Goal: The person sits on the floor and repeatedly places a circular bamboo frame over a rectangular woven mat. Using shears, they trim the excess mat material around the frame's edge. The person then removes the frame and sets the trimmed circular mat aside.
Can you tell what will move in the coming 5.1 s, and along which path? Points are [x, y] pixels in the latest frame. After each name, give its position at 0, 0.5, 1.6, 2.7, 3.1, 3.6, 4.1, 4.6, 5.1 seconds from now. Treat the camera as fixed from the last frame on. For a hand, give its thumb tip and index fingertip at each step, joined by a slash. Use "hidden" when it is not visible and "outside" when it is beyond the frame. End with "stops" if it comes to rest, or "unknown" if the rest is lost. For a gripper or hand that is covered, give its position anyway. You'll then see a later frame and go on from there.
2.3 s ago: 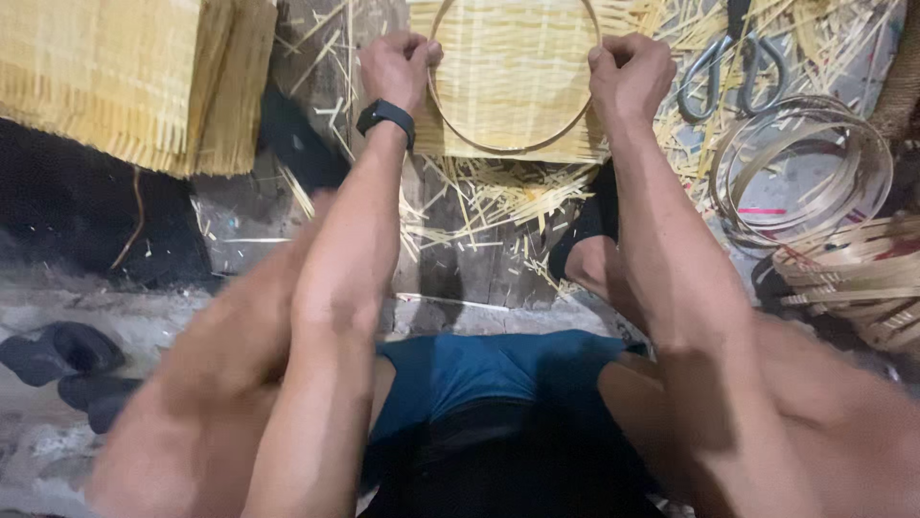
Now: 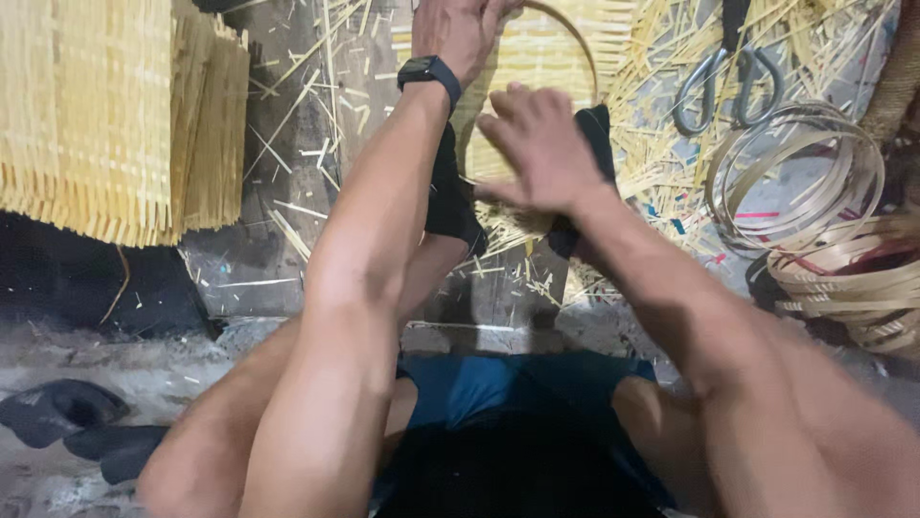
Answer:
thin bamboo hoop: [523, 89] [524, 105] [513, 105] [510, 101] [532, 82] [535, 109] [535, 101] [529, 104] [520, 118]
woven bamboo mat: [535, 72] [523, 110] [514, 117] [512, 87] [529, 68] [527, 90] [535, 88] [528, 94] [519, 111]
round wooden mold with handle: hidden hidden hidden [508, 101] [529, 82] [535, 109] [536, 101] [531, 106] [522, 122]
large metal shears: [730, 60] [730, 60] [730, 60] [730, 60] [730, 60] [730, 60] [711, 120] [612, 130] [621, 159]
left hand: outside outside/[492, 21] [443, 62]/[441, 76] [446, 165]/[449, 145] [384, 126]/[372, 113] [556, 103]/[482, 84] [551, 143]/[518, 42] [547, 142]/[514, 44] [510, 164]/[549, 94]
right hand: [496, 169]/[499, 112] [563, 7]/[566, 32] [454, 16]/[495, 14] [528, 144]/[584, 45] [486, 117]/[560, 8] [652, 70]/[707, 32] [692, 133]/[679, 153] [597, 142]/[594, 169] [593, 147]/[593, 168]

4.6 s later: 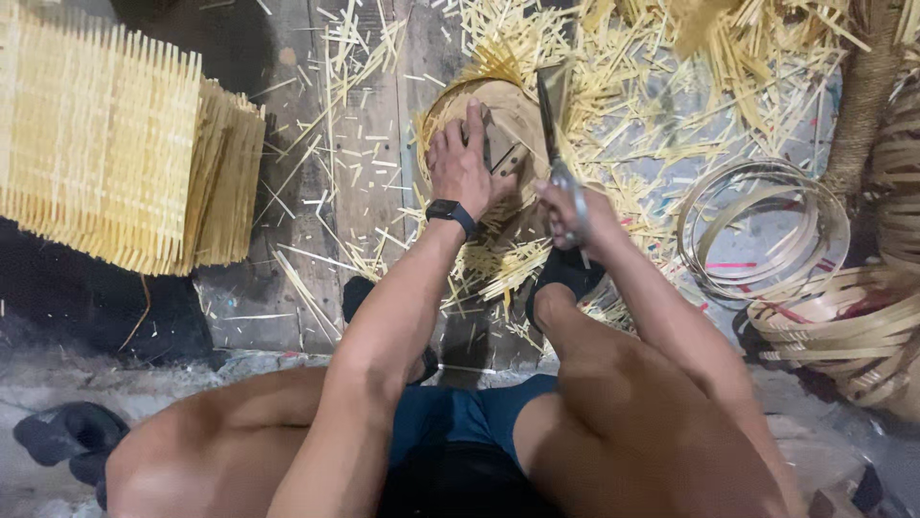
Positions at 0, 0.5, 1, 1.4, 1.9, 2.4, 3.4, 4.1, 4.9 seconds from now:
thin bamboo hoop: [490, 148] [484, 160] [487, 152] [492, 158] [498, 165] [491, 157] [491, 165] [504, 161] [498, 174]
woven bamboo mat: [490, 141] [483, 155] [488, 147] [492, 153] [499, 160] [491, 154] [492, 160] [505, 158] [502, 168]
round wooden mold with handle: [492, 150] [485, 163] [490, 154] [494, 159] [498, 168] [495, 160] [492, 165] [504, 164] [498, 175]
large metal shears: [558, 165] [560, 188] [590, 174] [583, 143] [575, 130] [572, 125] [607, 134] [579, 139] [585, 145]
left hand: [510, 180]/[472, 100] [479, 201]/[503, 138] [503, 192]/[480, 111] [498, 200]/[495, 120] [503, 207]/[519, 135] [537, 176]/[478, 111] [517, 194]/[472, 129] [508, 212]/[509, 119] [491, 195]/[522, 137]
right hand: [550, 177]/[552, 202] [541, 180]/[546, 199] [588, 195]/[624, 178] [587, 164]/[620, 151] [596, 154]/[619, 143] [603, 142]/[620, 139] [610, 151]/[646, 147] [601, 153]/[628, 152] [595, 149]/[624, 144]

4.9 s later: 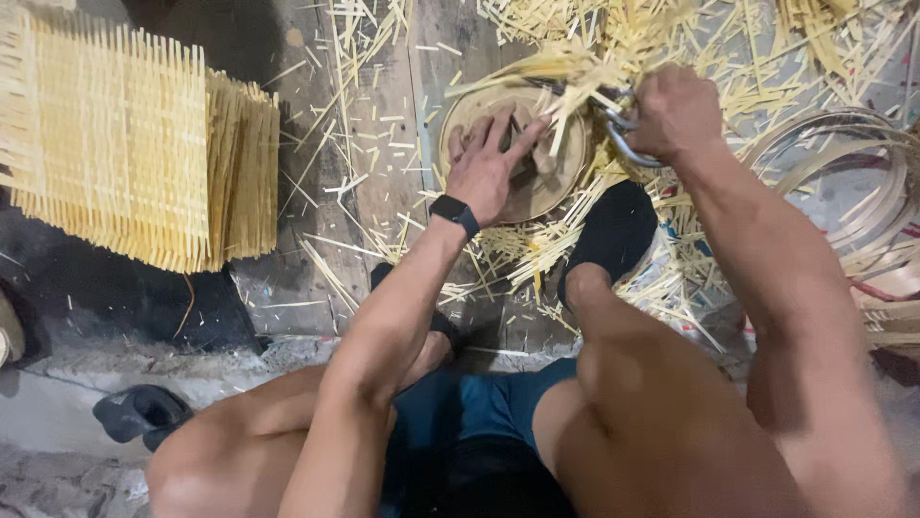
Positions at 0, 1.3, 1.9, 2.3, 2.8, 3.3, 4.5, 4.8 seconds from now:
thin bamboo hoop: [516, 150] [522, 153] [526, 164] [528, 166] [526, 129] [512, 137] [426, 65] hidden
woven bamboo mat: [517, 144] hidden hidden hidden hidden [512, 124] [428, 65] hidden
round wooden mold with handle: [516, 151] [521, 154] [526, 167] [528, 169] [526, 129] [517, 147] [604, 155] [557, 149]
large metal shears: [612, 109] [737, 63] stops
left hand: [508, 174]/[537, 109] [503, 108]/[475, 71] [517, 91]/[513, 79] [469, 145]/[462, 141] [483, 186]/[487, 187] [462, 166]/[457, 150] [389, 114]/[387, 97] [492, 102]/[495, 116]
right hand: [627, 112]/[662, 104] [685, 112]/[722, 85] [580, 151]/[591, 149] [590, 168]/[594, 172] [572, 172]/[568, 175] [579, 150]/[582, 141] [643, 174]/[615, 146] [606, 154]/[573, 130]

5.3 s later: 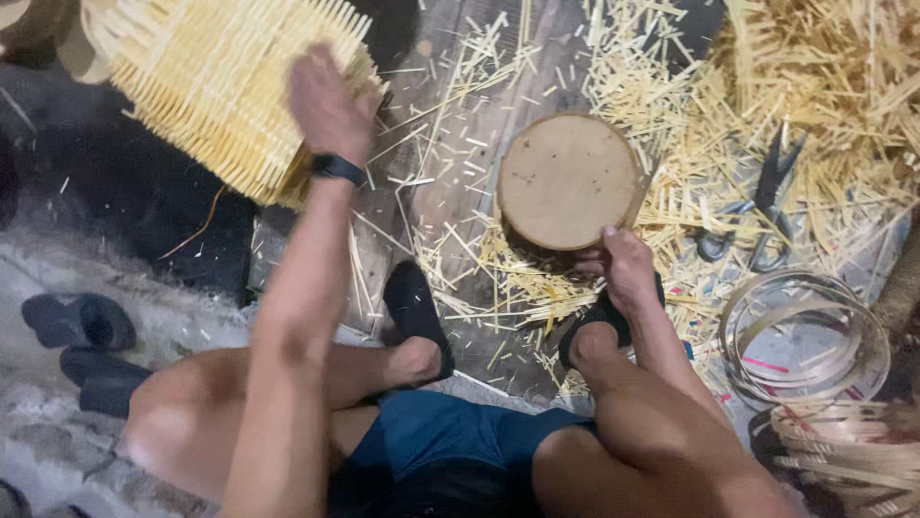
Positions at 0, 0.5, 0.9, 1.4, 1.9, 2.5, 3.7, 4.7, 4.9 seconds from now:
woven bamboo mat: [230, 79] [430, 85] [578, 179] [560, 182] [554, 175] [583, 199] stops
thin bamboo hoop: hidden hidden hidden hidden [781, 338] outside [632, 283] [577, 183] [580, 189]
left hand: [371, 99]/[336, 57] [448, 166]/[456, 147] [518, 208]/[501, 182] [485, 183]/[474, 175] [479, 176]/[455, 149] [498, 142]/[473, 113] [575, 158]/[588, 192] [505, 150]/[506, 141] [508, 172]/[506, 159]
right hand: [608, 229]/[596, 236] [656, 212]/[635, 212] [624, 217]/[630, 208] [668, 244]/[688, 240] [707, 346]/[720, 339] [778, 354]/[796, 363] [655, 226]/[674, 198] [655, 197]/[664, 187] [653, 201]/[662, 187]

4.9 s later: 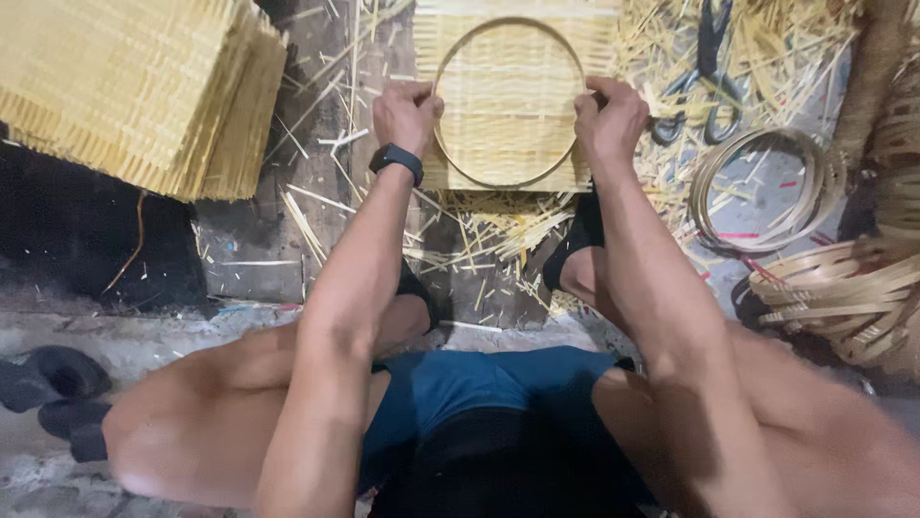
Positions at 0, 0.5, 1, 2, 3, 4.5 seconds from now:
woven bamboo mat: [513, 89] [513, 89] [513, 89] [519, 72] [506, 111] [506, 121]
thin bamboo hoop: [510, 102] [506, 106] [508, 104] [517, 98] [505, 116] [503, 131]
left hand: [434, 99]/[428, 85] [432, 97]/[420, 88] [432, 101]/[422, 94] [498, 29]/[494, 35] [444, 73]/[423, 66] [427, 154]/[429, 141]
right hand: [584, 98]/[591, 82] [584, 92]/[589, 86] [586, 94]/[592, 89] [466, 178]/[467, 126] [461, 43]/[485, 51] [472, 165]/[518, 76]

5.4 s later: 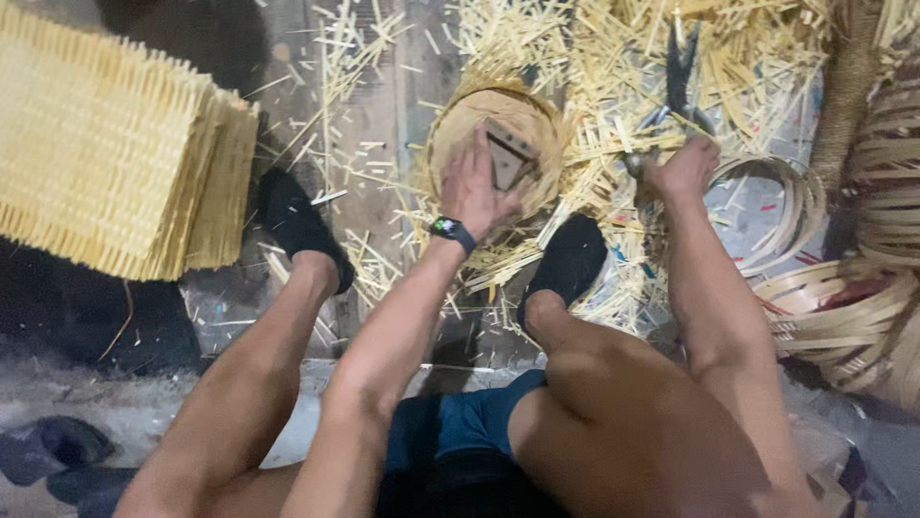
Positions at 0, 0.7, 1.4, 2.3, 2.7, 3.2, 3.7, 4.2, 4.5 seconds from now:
round wooden mold with handle: [496, 152] [475, 160] [482, 164] [498, 176] [501, 178] [492, 178] [483, 170] [498, 176] [495, 170]
large metal shears: [674, 115] [661, 180] [580, 167] [574, 140] [567, 137] [578, 141] [574, 145] [566, 141] [582, 145]
woven bamboo mat: [497, 144] [477, 154] [481, 160] [498, 172] [499, 174] [491, 174] [481, 167] [496, 170] [495, 165]
thin bamboo hoop: [496, 152] [475, 158] [482, 162] [498, 175] [501, 177] [492, 177] [483, 169] [498, 175] [495, 168]
left hand: [521, 193]/[480, 120] [499, 195]/[456, 117] [524, 195]/[482, 126] [505, 228]/[524, 157] [541, 178]/[494, 129] [528, 209]/[520, 144] [516, 203]/[461, 141] [500, 220]/[515, 145] [530, 204]/[475, 128]
right hand: [654, 148]/[693, 131] [621, 195]/[621, 196] [575, 187]/[606, 160] [599, 156]/[616, 143] [588, 152]/[611, 139] [600, 154]/[620, 141] [600, 153]/[621, 142] [593, 151]/[614, 128] [593, 161]/[626, 149]

